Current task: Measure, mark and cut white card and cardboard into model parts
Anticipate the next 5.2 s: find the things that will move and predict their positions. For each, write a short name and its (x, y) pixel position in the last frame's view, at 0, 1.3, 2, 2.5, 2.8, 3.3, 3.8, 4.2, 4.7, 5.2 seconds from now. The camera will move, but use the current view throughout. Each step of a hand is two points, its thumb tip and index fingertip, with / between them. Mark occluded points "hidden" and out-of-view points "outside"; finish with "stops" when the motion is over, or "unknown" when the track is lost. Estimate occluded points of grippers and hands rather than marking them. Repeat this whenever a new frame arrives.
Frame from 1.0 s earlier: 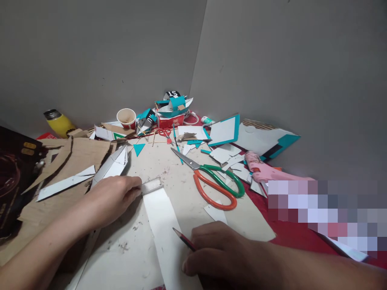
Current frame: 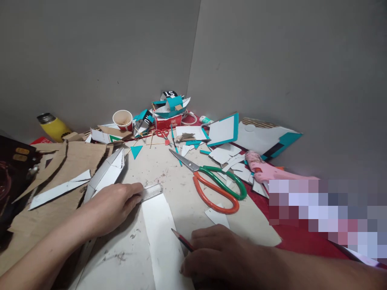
red pencil: (184, 241) (177, 247) (176, 246) (176, 246) (176, 247) (184, 214) (196, 196) (200, 196) stops
wide white card strip: (164, 244) (162, 249) (166, 259) stops
right hand: outside/(187, 280) outside/(170, 279) outside/(170, 283) outside/(169, 283) outside/(168, 283) (187, 236)/(172, 228) (165, 194)/(162, 197) (169, 198)/(170, 197) stops

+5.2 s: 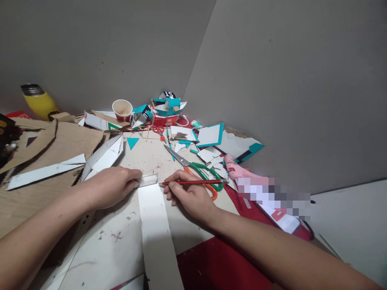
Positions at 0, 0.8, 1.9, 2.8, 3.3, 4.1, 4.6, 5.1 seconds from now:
clear plastic ruler: (143, 180) (144, 181) (144, 181) (143, 181) (143, 182) (143, 182) (143, 182) (154, 189)
red pencil: (192, 183) (190, 183) (189, 185) (179, 199) (178, 198) (177, 199) (199, 196) (196, 193)
left hand: (138, 182)/(133, 190) (138, 182)/(134, 189) (137, 181)/(133, 189) (138, 182)/(135, 190) (138, 183)/(134, 191) (137, 183)/(134, 191) (137, 183)/(132, 191) (151, 157)/(144, 162)
right hand: (167, 184)/(167, 185) (167, 185)/(164, 186) (168, 185)/(162, 188) (157, 195)/(148, 192) (157, 196)/(150, 194) (156, 196)/(149, 195) (179, 182)/(166, 178) (171, 207)/(166, 172)

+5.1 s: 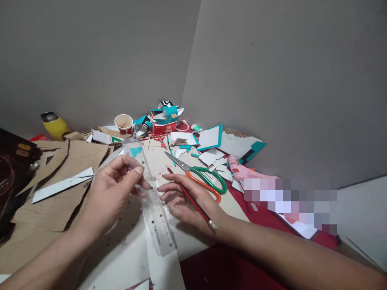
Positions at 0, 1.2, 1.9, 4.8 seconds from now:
clear plastic ruler: (150, 196) (196, 158) (200, 150) (179, 221)
red pencil: (191, 198) (214, 169) (216, 170) (235, 224)
wide white card strip: (161, 251) (174, 196) (186, 219) (172, 221)
left hand: (145, 167)/(140, 172) (143, 170)/(139, 170) (149, 200)/(143, 192) (179, 264)/(181, 221)
right hand: (167, 212)/(163, 180) (203, 155)/(192, 146) (201, 168)/(190, 152) (216, 237)/(212, 204)

